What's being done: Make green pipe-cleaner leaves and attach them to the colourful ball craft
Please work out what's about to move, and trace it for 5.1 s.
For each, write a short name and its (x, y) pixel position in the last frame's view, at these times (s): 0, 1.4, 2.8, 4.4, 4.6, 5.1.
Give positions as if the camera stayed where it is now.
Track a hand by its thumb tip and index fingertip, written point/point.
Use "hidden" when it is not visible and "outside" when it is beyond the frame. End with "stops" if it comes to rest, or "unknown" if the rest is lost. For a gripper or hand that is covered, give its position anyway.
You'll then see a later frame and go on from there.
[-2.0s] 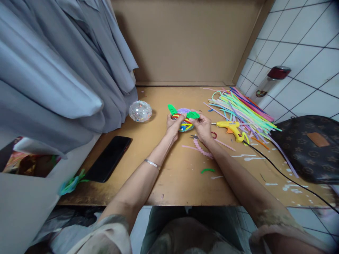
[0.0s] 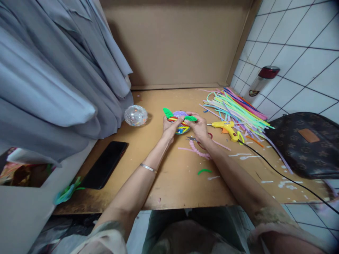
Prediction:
left hand: (184, 115)/(173, 116) (186, 122)/(173, 116) (174, 116)/(174, 117) (160, 117)/(166, 119) (162, 116)/(166, 120) (167, 115)/(166, 116)
right hand: (184, 120)/(187, 120) (188, 117)/(192, 116) (186, 117)/(188, 115) (204, 112)/(201, 113) (202, 115)/(201, 122) (193, 120)/(193, 122)

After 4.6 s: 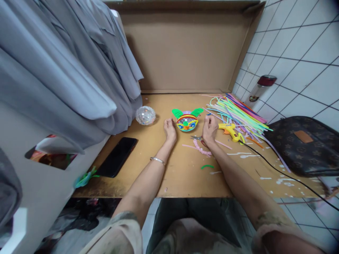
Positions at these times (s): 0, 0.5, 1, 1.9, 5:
left hand: (169, 117)/(172, 120) (174, 115)/(173, 116) (176, 114)/(176, 115) (178, 114)/(178, 115) (190, 121)/(183, 117)
right hand: (205, 116)/(205, 122) (198, 120)/(197, 122) (190, 114)/(188, 112) (182, 113)/(181, 111) (199, 114)/(199, 113)

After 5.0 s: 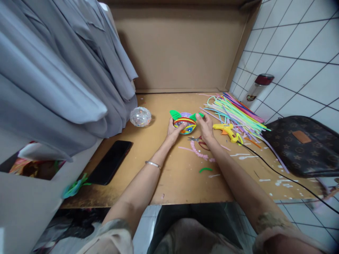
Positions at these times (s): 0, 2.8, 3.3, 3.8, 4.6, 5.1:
left hand: (187, 123)/(180, 118) (169, 118)/(170, 117) (172, 124)/(175, 124) (172, 123)/(175, 123) (171, 124)/(172, 120) unknown
right hand: (196, 115)/(196, 114) (205, 120)/(202, 119) (203, 122)/(199, 122) (197, 125)/(195, 123) (198, 124)/(196, 123) (201, 123)/(198, 120)

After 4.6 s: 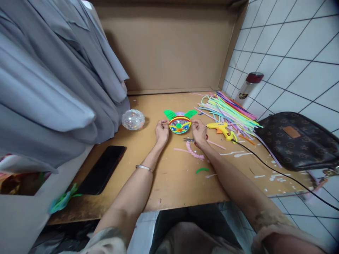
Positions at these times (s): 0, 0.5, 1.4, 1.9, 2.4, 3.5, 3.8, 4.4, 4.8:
cream pipe cleaner: hidden hidden hidden hidden hidden (235, 71) (198, 93) (193, 98) (180, 102)
right hand: (193, 125)/(191, 123) (196, 123)/(193, 121) (227, 118)/(224, 115) (226, 117)/(225, 115) (227, 116)/(227, 114) (237, 80)/(231, 82) (206, 90)/(204, 91) (198, 95)/(194, 98) (204, 93)/(201, 97)

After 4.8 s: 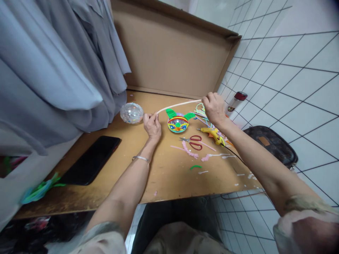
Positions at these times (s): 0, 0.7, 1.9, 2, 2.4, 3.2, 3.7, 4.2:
cream pipe cleaner: (183, 104) (184, 94) (188, 98) (186, 96) (194, 72) (192, 73) (187, 80) (188, 84)
left hand: (157, 113)/(159, 114) (174, 119)/(176, 122) (187, 124)/(184, 133) (184, 122)/(181, 132) (191, 100)/(187, 111) (190, 110)/(186, 115) (184, 113)/(179, 120) (181, 116)/(178, 123)
right hand: (205, 100)/(201, 103) (189, 113)/(189, 116) (188, 118)/(187, 121) (185, 117)/(184, 121) (191, 96)/(189, 101) (189, 101)/(188, 106) (180, 106)/(182, 110) (179, 112)/(182, 115)

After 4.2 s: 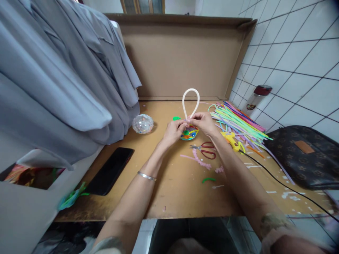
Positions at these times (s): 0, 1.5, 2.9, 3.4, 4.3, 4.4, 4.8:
cream pipe cleaner: (191, 90) (201, 90) (194, 92) stops
left hand: (187, 124)/(185, 131) (185, 125)/(171, 115) (188, 130)/(176, 116) (188, 130)/(177, 117) (188, 128)/(174, 114) (187, 126)/(173, 114) (183, 125)/(181, 120)
right hand: (183, 121)/(188, 123) (191, 114)/(192, 116) (188, 117)/(189, 120) unknown

